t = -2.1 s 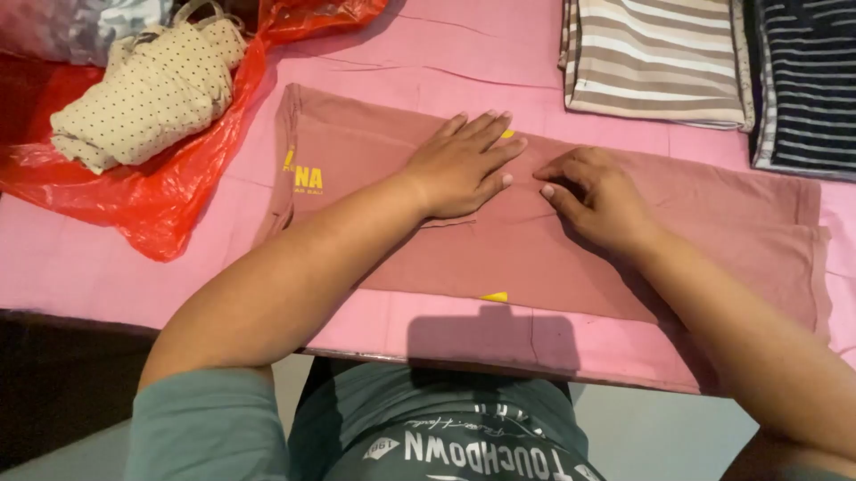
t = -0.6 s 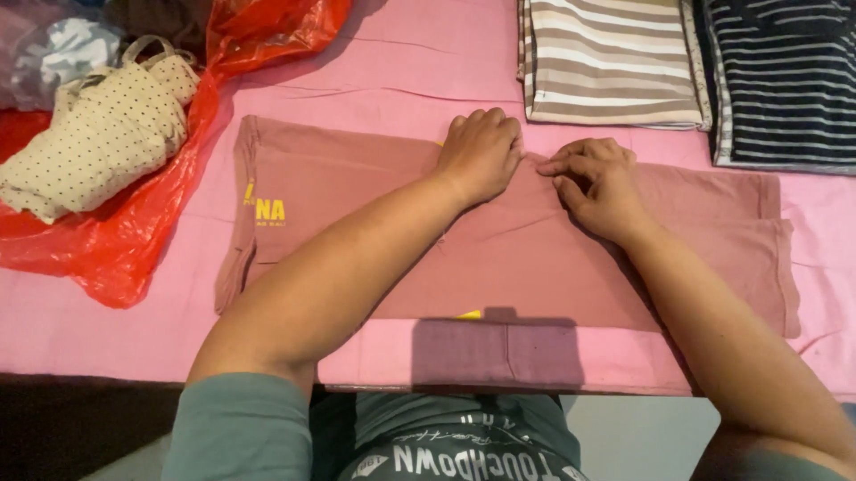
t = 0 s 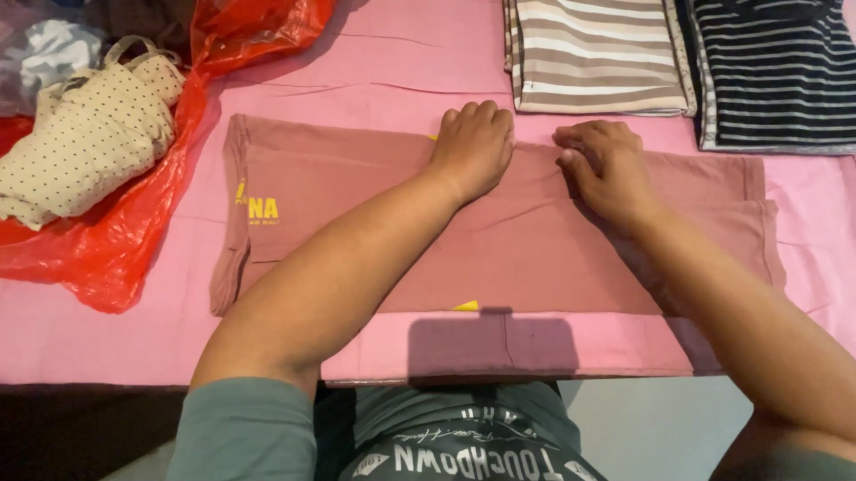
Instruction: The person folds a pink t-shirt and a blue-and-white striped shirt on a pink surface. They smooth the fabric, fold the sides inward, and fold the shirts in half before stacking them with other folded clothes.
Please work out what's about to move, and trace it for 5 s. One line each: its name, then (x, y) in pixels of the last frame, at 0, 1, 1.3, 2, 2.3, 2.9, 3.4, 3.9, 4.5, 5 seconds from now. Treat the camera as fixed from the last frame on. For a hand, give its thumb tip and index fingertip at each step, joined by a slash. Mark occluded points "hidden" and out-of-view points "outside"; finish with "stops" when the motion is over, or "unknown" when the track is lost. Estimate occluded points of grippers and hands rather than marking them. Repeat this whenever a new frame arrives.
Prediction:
pink t-shirt: (502, 224) (492, 228) (491, 228) (487, 226) stops
right hand: (565, 154)/(559, 140) (595, 159)/(599, 164) (531, 148)/(540, 148) (556, 161)/(562, 161) (581, 163)/(598, 163) (550, 162)/(567, 155) (569, 160)/(582, 161) (593, 173)/(592, 164) (605, 162)/(603, 162) (619, 165)/(638, 173)

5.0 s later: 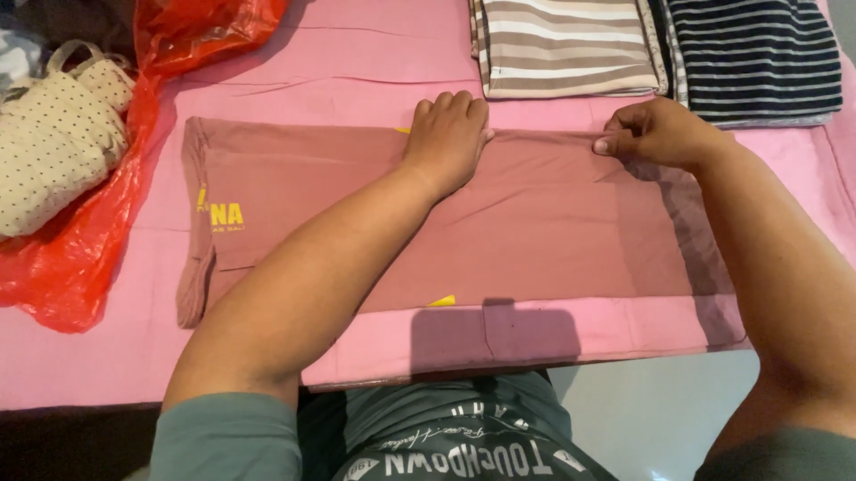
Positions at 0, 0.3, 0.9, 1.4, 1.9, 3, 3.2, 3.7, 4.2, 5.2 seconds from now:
pink t-shirt: (463, 219) (461, 218) (464, 217) (465, 219) (472, 220) (472, 221) (474, 224) (482, 214) stops
left hand: (489, 130)/(476, 119) (488, 130)/(477, 117) (497, 133)/(475, 129) (509, 151)/(504, 118) (567, 130)/(557, 131) (559, 132)/(533, 132) (560, 135)/(535, 128) (542, 130)/(512, 130) (484, 125)/(451, 126) (496, 220)/(480, 161)
right hand: (596, 148)/(615, 155) (609, 150)/(624, 155) (595, 152)/(613, 156) (584, 146)/(581, 140) (615, 149)/(628, 153) (705, 144)/(711, 128) (592, 192)/(586, 159) (594, 191)/(589, 150) (596, 191)/(596, 145) (531, 221)/(527, 171)

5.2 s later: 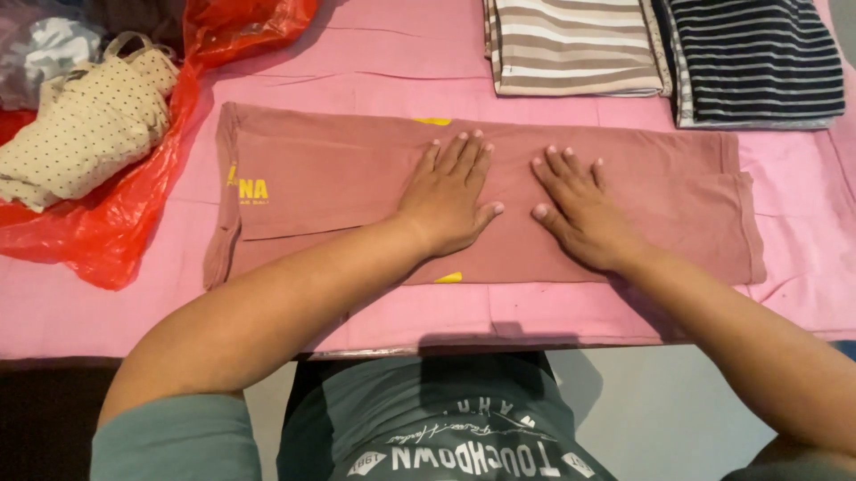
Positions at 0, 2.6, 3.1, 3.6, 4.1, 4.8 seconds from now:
pink t-shirt: (488, 200) (503, 184) (573, 176) (501, 188) (432, 194) (436, 185)
left hand: (500, 206)/(486, 151) (571, 212)/(542, 145) (648, 196)/(610, 129) (328, 28)/(360, 39) (293, 67)/(315, 75) (307, 79)/(314, 101)

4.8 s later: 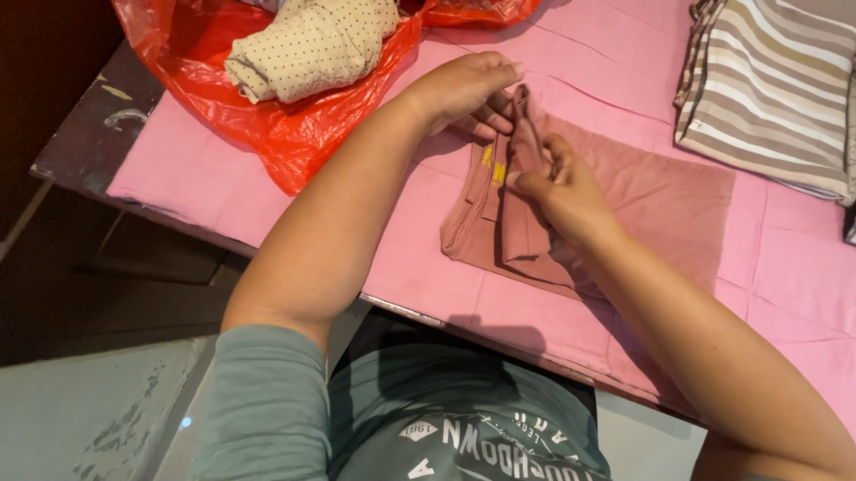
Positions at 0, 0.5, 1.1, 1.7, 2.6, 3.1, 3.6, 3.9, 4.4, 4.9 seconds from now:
pink t-shirt: (602, 207) (593, 217) (591, 213) (592, 211) (592, 214) (593, 211) (594, 214) (592, 212) (589, 211) (585, 213)
left hand: (525, 66)/(515, 88) (506, 131)/(518, 81) (498, 151)/(529, 86) (500, 158)/(514, 145) (463, 222)/(502, 175) (578, 267)/(607, 201) (585, 288)/(599, 181) (574, 303)/(587, 180) (607, 241)/(607, 172) (592, 185)/(580, 104)
right hand: (509, 177)/(521, 139) (509, 220)/(508, 189) (598, 295)/(582, 257) (696, 328)/(702, 319) (698, 341)/(696, 345) (603, 260)/(616, 206) (604, 275)/(631, 198) (577, 293)/(603, 207) (609, 243)/(621, 189) (709, 212)/(703, 203)

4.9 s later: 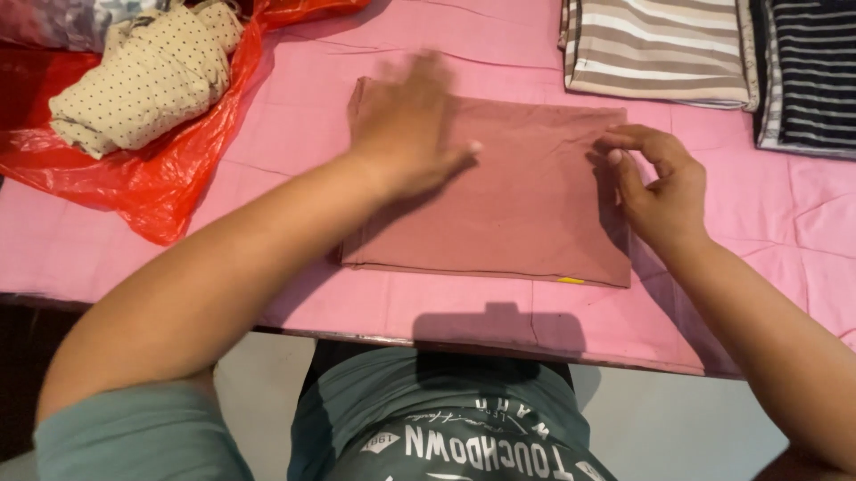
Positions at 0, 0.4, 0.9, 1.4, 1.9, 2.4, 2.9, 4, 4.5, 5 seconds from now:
left hand: (484, 158)/(454, 75) (506, 207)/(475, 105) (518, 200)/(492, 110) (583, 207)/(591, 140) (605, 240)/(626, 170) (605, 241)/(627, 171) (564, 181)/(538, 113) (406, 98)/(389, 90) (391, 80)/(383, 81) (386, 76)/(380, 79)
right hand: (607, 157)/(600, 150) (576, 187)/(596, 129) (555, 166)/(568, 114) (611, 125)/(612, 107) (610, 121)/(614, 115) (579, 81)/(609, 103) (566, 149)/(564, 113) (453, 118)/(447, 97) (458, 83)/(470, 92) (458, 157)/(460, 98)

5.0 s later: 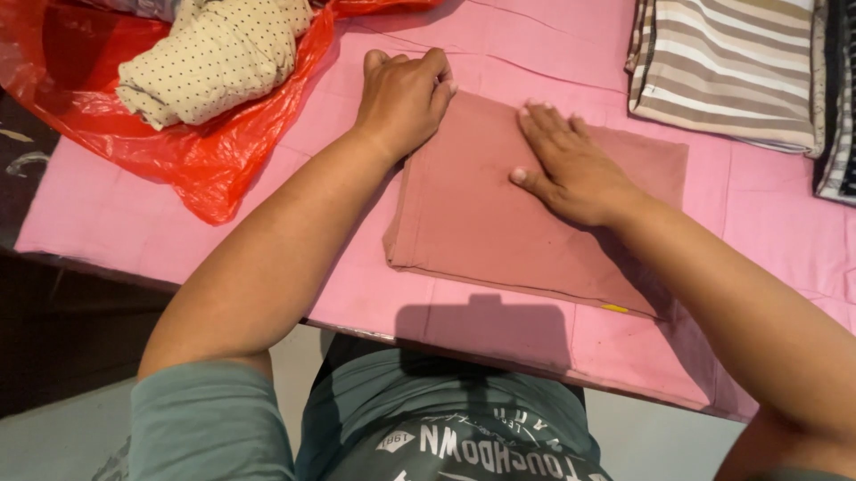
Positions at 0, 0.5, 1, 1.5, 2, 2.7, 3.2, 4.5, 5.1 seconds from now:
left hand: (449, 82)/(442, 84) (452, 84)/(449, 80) (492, 153)/(478, 87) (514, 197)/(502, 109) (556, 262)/(566, 154) (554, 292)/(588, 194) (549, 300)/(580, 198) (541, 263)/(531, 142) (558, 208)/(540, 120)
right hand: (513, 172)/(520, 112) (591, 178)/(606, 125) (606, 191)/(634, 138) (627, 192)/(654, 142) (568, 221)/(586, 157) (571, 266)/(589, 187) (592, 289)/(608, 190) (556, 284)/(581, 176) (559, 200)/(573, 138)

